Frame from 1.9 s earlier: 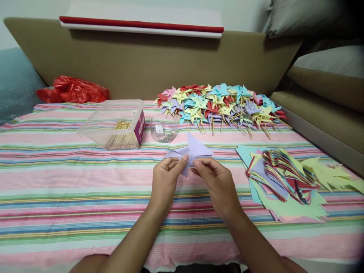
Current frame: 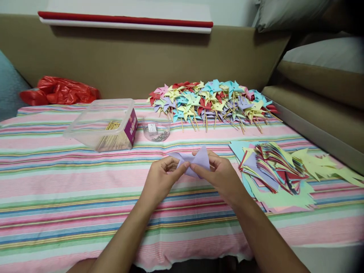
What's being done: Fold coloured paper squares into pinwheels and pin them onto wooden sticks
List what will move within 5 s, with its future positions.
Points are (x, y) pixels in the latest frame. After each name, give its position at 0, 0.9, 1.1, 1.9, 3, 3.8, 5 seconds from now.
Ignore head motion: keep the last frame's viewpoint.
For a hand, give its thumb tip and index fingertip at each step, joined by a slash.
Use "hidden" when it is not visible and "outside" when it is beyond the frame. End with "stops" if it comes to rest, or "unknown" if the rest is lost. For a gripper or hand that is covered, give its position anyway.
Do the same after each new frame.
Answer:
purple paper pinwheel: (191, 163) (184, 157) (177, 155) (178, 153) (185, 155) (186, 157) (183, 160)
left hand: (191, 164)/(184, 173) (185, 156)/(186, 163) (176, 152)/(176, 160) (181, 155)/(176, 169) (186, 158)/(180, 172) (186, 160)/(181, 167) (185, 162)/(183, 167)
right hand: (191, 164)/(188, 162) (186, 157)/(183, 156) (190, 159)/(194, 152) (190, 160)/(186, 161) (189, 160)/(192, 160) (189, 161)/(187, 162) (183, 163)/(182, 160)

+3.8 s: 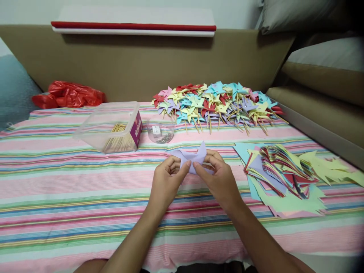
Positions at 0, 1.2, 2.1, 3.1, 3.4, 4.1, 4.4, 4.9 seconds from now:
purple paper pinwheel: (192, 159) (188, 162) (96, 142) (101, 141) (127, 142) (160, 147) (165, 149) (191, 163)
small metal pin: hidden hidden hidden hidden (204, 167) (201, 168) (199, 169) (194, 170)
left hand: (191, 162)/(186, 169) (191, 163)/(189, 169) (97, 143)/(96, 141) (102, 140)/(104, 139) (128, 140)/(127, 139) (162, 147)/(163, 151) (166, 151)/(166, 156) (189, 165)/(184, 177)
right hand: (194, 162)/(193, 164) (189, 164)/(188, 162) (158, 131)/(161, 130) (186, 143)/(189, 148) (208, 161)/(210, 159) (202, 180)/(202, 166) (213, 172)/(207, 169) (197, 170)/(197, 172)

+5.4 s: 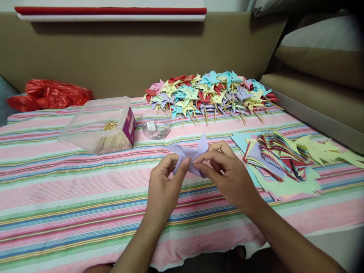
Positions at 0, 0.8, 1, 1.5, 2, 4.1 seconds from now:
purple paper pinwheel: (191, 158) (192, 159) (193, 158) (194, 157) (187, 157) (210, 133)
small metal pin: (193, 163) (195, 162) (196, 160) (194, 159) hidden (209, 134)
left hand: (189, 160)/(185, 173) (193, 162)/(192, 170) (193, 162)/(192, 170) (192, 162)/(188, 163) (188, 160)/(179, 158) unknown
right hand: (198, 164)/(194, 164) (199, 162)/(196, 164) (200, 160)/(199, 162) (198, 159)/(203, 156) (188, 159)/(192, 156) (214, 131)/(210, 127)

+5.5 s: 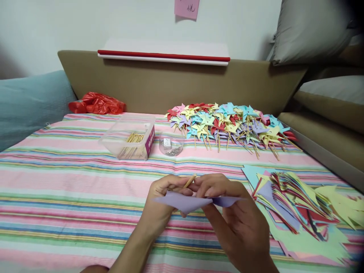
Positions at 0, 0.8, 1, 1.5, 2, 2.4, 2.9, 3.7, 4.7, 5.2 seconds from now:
purple paper pinwheel: (198, 202) (189, 207) (188, 207) (191, 200) (196, 182) (187, 161) (171, 155) (214, 103) stops
yellow paper square: (340, 202) (340, 202) (340, 202) (340, 202) (340, 202) (340, 202) (340, 202) (340, 202) (350, 201) (297, 148)
wooden stick: (189, 183) (189, 190) (189, 192) (189, 190) (183, 187) (180, 186) (174, 181) hidden hidden hidden
small metal pin: hidden hidden hidden hidden hidden (187, 160) (170, 154) hidden hidden hidden
left hand: (190, 192)/(190, 182) (186, 197)/(188, 200) (184, 199)/(188, 199) (182, 197)/(186, 195) (189, 191)/(188, 200) (186, 179)/(186, 175) (175, 174)/(173, 166) (174, 168)/(177, 170) (184, 174)/(184, 175) (186, 175)/(199, 179)
right hand: (204, 201)/(207, 196) (200, 211)/(208, 206) (200, 211)/(207, 207) (203, 201)/(208, 199) (202, 181)/(205, 178) (205, 170)/(201, 173) (177, 193)/(179, 204) (224, 105)/(225, 119) (328, 200)/(338, 210) (299, 172)/(283, 161)

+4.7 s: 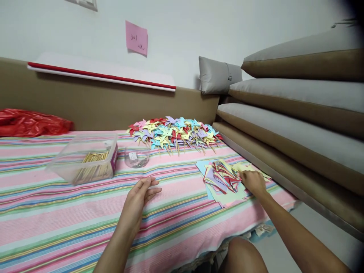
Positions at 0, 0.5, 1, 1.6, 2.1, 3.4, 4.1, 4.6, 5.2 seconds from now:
yellow paper square: (246, 170) (210, 145) (153, 175) (155, 173) (158, 170) (162, 175) (167, 171) (157, 174) (156, 174)
left hand: (154, 177)/(154, 179) (155, 176)/(165, 178) (154, 178)/(154, 172) (158, 178)/(156, 171) (161, 180)/(158, 174) (165, 184)/(164, 181) (168, 182)/(165, 178) (158, 177)/(159, 181) (159, 177)/(158, 184)
right hand: (239, 172)/(244, 177) (215, 157)/(209, 153) (172, 177)/(161, 177) (167, 184)/(162, 185) (167, 179)/(166, 179) (172, 177)/(167, 176) (169, 173)/(167, 171) (173, 175)/(171, 170) (165, 183)/(164, 184)

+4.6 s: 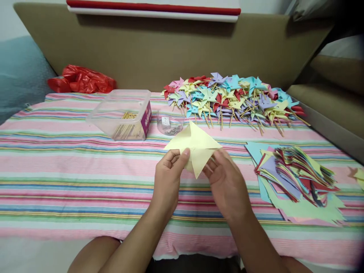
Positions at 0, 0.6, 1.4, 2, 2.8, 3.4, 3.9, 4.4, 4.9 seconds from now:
yellow paper square: (193, 148) (191, 147) (197, 149) (207, 160) (205, 162) (204, 155) (187, 151) (197, 151) (200, 151)
left hand: (190, 150)/(191, 155) (192, 151)/(190, 158) (199, 156)/(196, 164) (204, 163)/(199, 169) (199, 158)/(205, 163) (202, 156)/(200, 159) (185, 147)/(185, 152) (197, 155)/(195, 158) (202, 157)/(199, 162)
right hand: (214, 151)/(211, 144) (201, 161)/(199, 161) (202, 158)/(205, 162) (210, 164)/(204, 154) (204, 166)/(199, 155) (202, 156)/(199, 151) (198, 169)/(201, 153) (203, 159)/(202, 160) (203, 158)/(204, 161)

